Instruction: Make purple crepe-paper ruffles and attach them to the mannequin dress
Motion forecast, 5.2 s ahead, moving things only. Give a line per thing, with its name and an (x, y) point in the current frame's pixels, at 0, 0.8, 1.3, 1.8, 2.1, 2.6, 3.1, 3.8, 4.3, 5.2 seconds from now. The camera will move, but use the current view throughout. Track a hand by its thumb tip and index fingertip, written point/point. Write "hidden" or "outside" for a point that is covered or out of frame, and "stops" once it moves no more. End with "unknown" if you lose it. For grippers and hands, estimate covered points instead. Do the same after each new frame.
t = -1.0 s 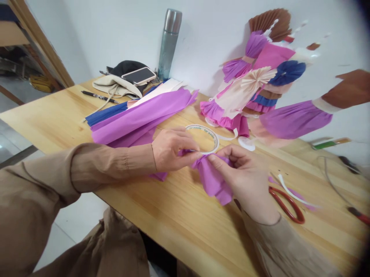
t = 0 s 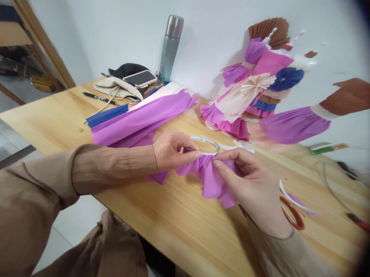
purple crepe-paper ruffle: (211, 176) (211, 169) (212, 154) (209, 154) (213, 152) (211, 153) (199, 173) (205, 163) (204, 168) (204, 170)
white tape roll: (202, 145) (208, 146) (222, 135) (220, 136) (224, 134) (223, 133) (203, 147) (203, 138) (202, 142) (205, 143)
white tape backing strip: (230, 147) hidden hidden hidden hidden hidden hidden (241, 137) (236, 144) (236, 146)
left hand: (201, 153)/(196, 161) (206, 149)/(202, 126) (210, 169)/(198, 161) (208, 172)/(198, 162) (211, 165)/(206, 154) (184, 129)/(183, 136) unknown
right hand: (215, 161)/(214, 163) (215, 156)/(217, 157) (227, 146)/(229, 149) (222, 149)/(226, 149) (226, 146)/(229, 148) (225, 147)/(227, 148) (207, 161)/(204, 158) (216, 155)/(221, 146) (213, 162)/(210, 165) (211, 158)/(214, 164)

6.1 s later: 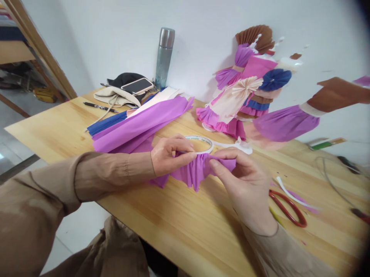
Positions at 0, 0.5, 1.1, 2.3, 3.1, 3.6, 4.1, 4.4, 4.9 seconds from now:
right hand: (211, 159)/(211, 161) (212, 159)/(215, 164) (211, 159)/(214, 167) (207, 159)/(216, 165) (215, 156)/(218, 160) (211, 160)/(213, 166) (212, 159)/(215, 167) (212, 158)/(215, 161) (214, 158)/(217, 164)

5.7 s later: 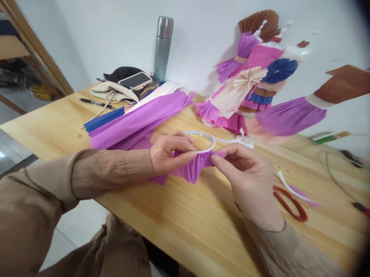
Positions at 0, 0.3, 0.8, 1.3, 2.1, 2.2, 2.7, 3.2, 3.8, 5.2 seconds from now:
purple crepe-paper ruffle: (197, 165) (197, 165) (193, 167) (195, 165) (193, 168) (191, 169) (185, 167) (181, 180) (185, 180) (222, 137)
white tape roll: (199, 142) (200, 142) (201, 143) (200, 142) (201, 143) (201, 144) (201, 145) (196, 161) (196, 159) (235, 122)
left hand: (198, 156)/(199, 160) (197, 158)/(200, 161) (198, 160)/(200, 163) (195, 155)/(198, 158) (197, 159)/(199, 162) (197, 161)/(199, 165) (195, 153)/(191, 156) (197, 171)/(191, 171) (204, 167)/(193, 169) (237, 150)/(214, 164)
right hand: (210, 155)/(214, 160) (209, 154)/(215, 157) (206, 156)/(216, 158) (213, 153)/(216, 157) (210, 155)/(215, 161) (209, 157)/(215, 162) (236, 155)/(229, 154) (198, 172)/(202, 179) (198, 163)/(210, 178) (240, 128)/(245, 146)

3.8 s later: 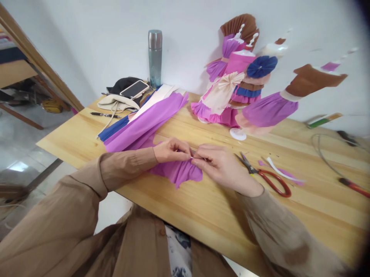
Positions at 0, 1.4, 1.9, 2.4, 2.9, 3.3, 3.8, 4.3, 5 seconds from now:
purple crepe-paper ruffle: (182, 172) (209, 136) (211, 137) (212, 160) (208, 179) (210, 169) (188, 117) (186, 116) (200, 123)
white tape roll: (190, 155) (219, 122) (221, 123) (219, 140) (216, 157) (217, 148) (212, 104) (211, 105) (217, 115)
white tape backing strip: hidden hidden hidden hidden (232, 165) (235, 160) (216, 143) (212, 147) (217, 149)
left hand: (195, 160)/(189, 162) (216, 146)/(204, 157) (212, 145)/(202, 160) (217, 133)/(212, 133) (207, 159)/(201, 160) (205, 151)/(198, 150) (194, 102)/(186, 109) (188, 107)/(184, 109) (198, 115)/(194, 120)
right hand: (191, 158)/(201, 168) (223, 127)/(228, 141) (225, 128)/(232, 142) (224, 147)/(228, 157) (229, 136)/(223, 148) (235, 155)/(238, 162) (228, 153)/(236, 162) (255, 182)/(249, 176) (253, 181)/(252, 173)

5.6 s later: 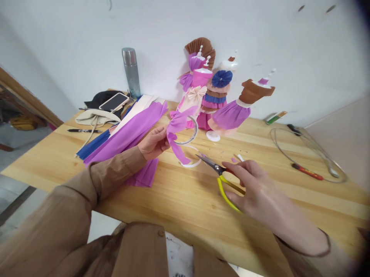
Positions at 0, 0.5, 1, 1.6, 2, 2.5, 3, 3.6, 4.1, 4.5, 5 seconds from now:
purple crepe-paper ruffle: (178, 132) (186, 138) (185, 138) (183, 134) (181, 131) (180, 128) (180, 128) (194, 153) (196, 170) (179, 140) (179, 140)
white tape roll: (186, 130) (188, 134) (190, 138) (189, 135) (187, 132) (186, 130) (186, 130) (190, 134) (194, 146) (166, 149) (167, 150)
red and yellow scissors: (224, 177) (213, 168) (215, 172) (241, 168) (246, 178) (236, 178) (221, 169) (224, 172) (224, 172) (228, 174) (243, 165)
white tape backing strip: (194, 162) (197, 162) (197, 164) (206, 162) (206, 162) (206, 162) hidden hidden hidden hidden hidden
left hand: (172, 130)/(168, 135) (175, 134)/(169, 142) (175, 135)/(170, 142) (173, 133)/(168, 139) (174, 132)/(168, 137) (173, 129)/(168, 135) (172, 130)/(167, 135) (183, 141)/(178, 147) (186, 153)/(182, 155) (169, 131)/(169, 134) (167, 131)/(172, 136)
right hand: (227, 183)/(220, 166) (216, 169)/(211, 159) (217, 174)/(211, 160) (243, 174)/(242, 164) (232, 183)/(237, 183) (231, 182)/(230, 175) (213, 171)/(210, 168) (228, 168)/(224, 165) (228, 143)/(218, 142) (232, 170)/(229, 169) (252, 171)/(248, 164)

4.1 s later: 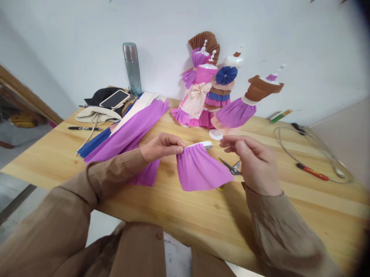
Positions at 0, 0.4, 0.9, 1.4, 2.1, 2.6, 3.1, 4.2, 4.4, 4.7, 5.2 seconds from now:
purple crepe-paper ruffle: (200, 169) (182, 138) (182, 139) (183, 134) (185, 143) (187, 136) (190, 133) (191, 140) stops
white tape roll: (199, 145) (169, 147) (169, 148) (172, 147) (176, 156) (174, 152) (178, 152) (176, 154) stops
red and yellow scissors: (232, 170) (231, 174) (247, 165) (230, 162) (214, 171) (214, 180) (204, 174) (199, 172) stops
left hand: (190, 151)/(186, 154) (171, 129)/(172, 133) (169, 129)/(174, 134) (169, 129)/(181, 134) (185, 146)/(181, 151) (179, 138)/(180, 141) (182, 135)/(183, 140) (182, 132)/(187, 142) (181, 133)/(185, 143) (182, 133)/(185, 143) (184, 136)/(186, 146)
right hand: (234, 142)/(222, 141) (235, 169)/(232, 168) (257, 170)/(252, 164) (245, 178)/(227, 155) (200, 168)/(205, 161) (211, 186)/(197, 166) (194, 177)/(189, 161) (192, 172)/(183, 163) stops

